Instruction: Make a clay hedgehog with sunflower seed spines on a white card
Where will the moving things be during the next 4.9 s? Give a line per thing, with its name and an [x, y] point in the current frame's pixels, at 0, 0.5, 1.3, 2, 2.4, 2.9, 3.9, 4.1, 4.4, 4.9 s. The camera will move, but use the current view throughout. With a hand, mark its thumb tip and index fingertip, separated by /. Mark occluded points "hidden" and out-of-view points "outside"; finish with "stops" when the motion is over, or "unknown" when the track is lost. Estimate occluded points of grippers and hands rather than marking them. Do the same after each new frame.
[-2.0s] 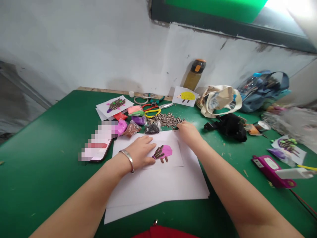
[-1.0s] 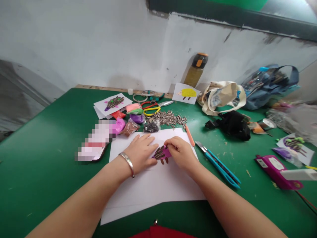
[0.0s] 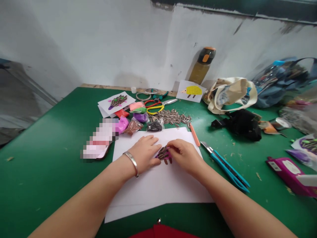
striped sunflower seed: hidden hidden hidden hidden hidden hidden hidden hidden [175, 139] [169, 151]
right hand: [172, 149]/[167, 152] [172, 149]/[167, 152] [169, 150]/[166, 156] [173, 150]/[170, 154] [172, 151]/[170, 157] [178, 143]/[172, 143] [180, 125]/[176, 125] [181, 124]/[177, 123] [179, 136]/[176, 139] [173, 151]/[170, 158]

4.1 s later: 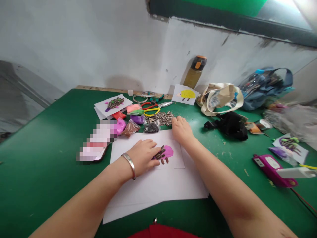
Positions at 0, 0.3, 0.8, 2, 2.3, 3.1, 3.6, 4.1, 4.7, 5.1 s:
striped sunflower seed: hidden [172, 139] [166, 151] [164, 151] [164, 152] hidden hidden hidden hidden hidden
right hand: [177, 125]/[173, 125] [176, 137]/[173, 140] [170, 151]/[167, 157] [169, 152]/[166, 153] [169, 152]/[167, 154] [177, 145]/[174, 146] [171, 149]/[166, 151] [169, 148]/[165, 150] [182, 127]/[177, 128] [176, 125]/[174, 126]

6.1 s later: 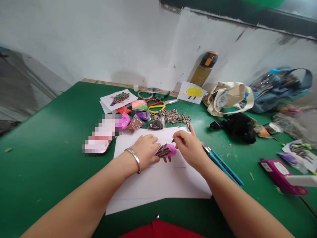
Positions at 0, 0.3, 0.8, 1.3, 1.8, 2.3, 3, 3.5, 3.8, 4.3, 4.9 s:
striped sunflower seed: [173, 141] [165, 146] [163, 147] [164, 147] hidden hidden hidden hidden hidden hidden hidden
right hand: [178, 138]/[173, 139] [171, 147]/[167, 151] [168, 148]/[165, 152] [169, 149]/[165, 151] [167, 148]/[167, 155] [170, 148]/[166, 153] [165, 147]/[167, 154] [164, 146]/[167, 154] [166, 148]/[167, 155] [166, 148]/[169, 154] [172, 148]/[172, 152]

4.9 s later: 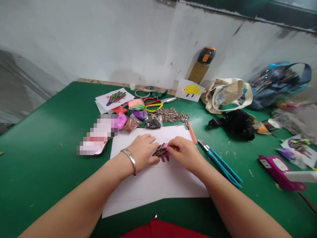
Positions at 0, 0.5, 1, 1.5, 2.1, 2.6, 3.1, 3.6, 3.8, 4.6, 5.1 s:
left hand: [158, 159]/[156, 153] [159, 158]/[157, 153] [161, 153]/[157, 152] [162, 153]/[157, 153] [161, 155]/[157, 152] [159, 158]/[157, 152] [157, 160]/[157, 152] [157, 163]/[156, 157] [158, 165]/[156, 159] [161, 161]/[158, 155] [160, 161]/[156, 153]
right hand: [169, 147]/[170, 151] [171, 146]/[170, 152] [166, 151]/[164, 158] [166, 148]/[166, 154] [171, 145]/[170, 151] [172, 144]/[171, 150] [169, 146]/[167, 150] [166, 150]/[160, 154] [167, 151]/[159, 154] [171, 146]/[166, 148] [182, 133]/[177, 135]

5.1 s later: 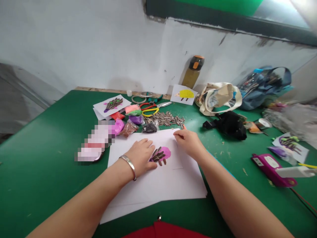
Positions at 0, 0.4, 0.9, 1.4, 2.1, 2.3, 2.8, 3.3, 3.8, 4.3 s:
right hand: [178, 136]/[173, 138] [179, 125]/[175, 124] [179, 126]/[176, 128] [176, 126]/[175, 128] [172, 154]/[167, 155] [170, 155]/[165, 157] [168, 156]/[167, 161] [171, 154]/[171, 159] [169, 156]/[171, 162] [167, 152]/[166, 157]

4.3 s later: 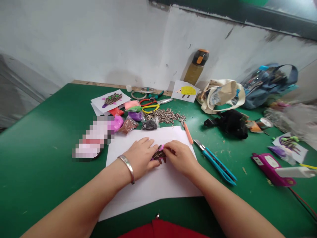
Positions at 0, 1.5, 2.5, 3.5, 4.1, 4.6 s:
striped sunflower seed: hidden hidden hidden hidden [159, 149] [167, 139]
left hand: [160, 163]/[157, 153] [153, 164]/[149, 156] [153, 167]/[151, 156] [149, 167]/[149, 156] [151, 166]/[153, 151] [152, 165]/[156, 149]
right hand: [167, 150]/[166, 155] [162, 160]/[155, 147] [155, 175]/[153, 147] [165, 154]/[156, 148] [162, 147]/[157, 149] [172, 140]/[166, 140]

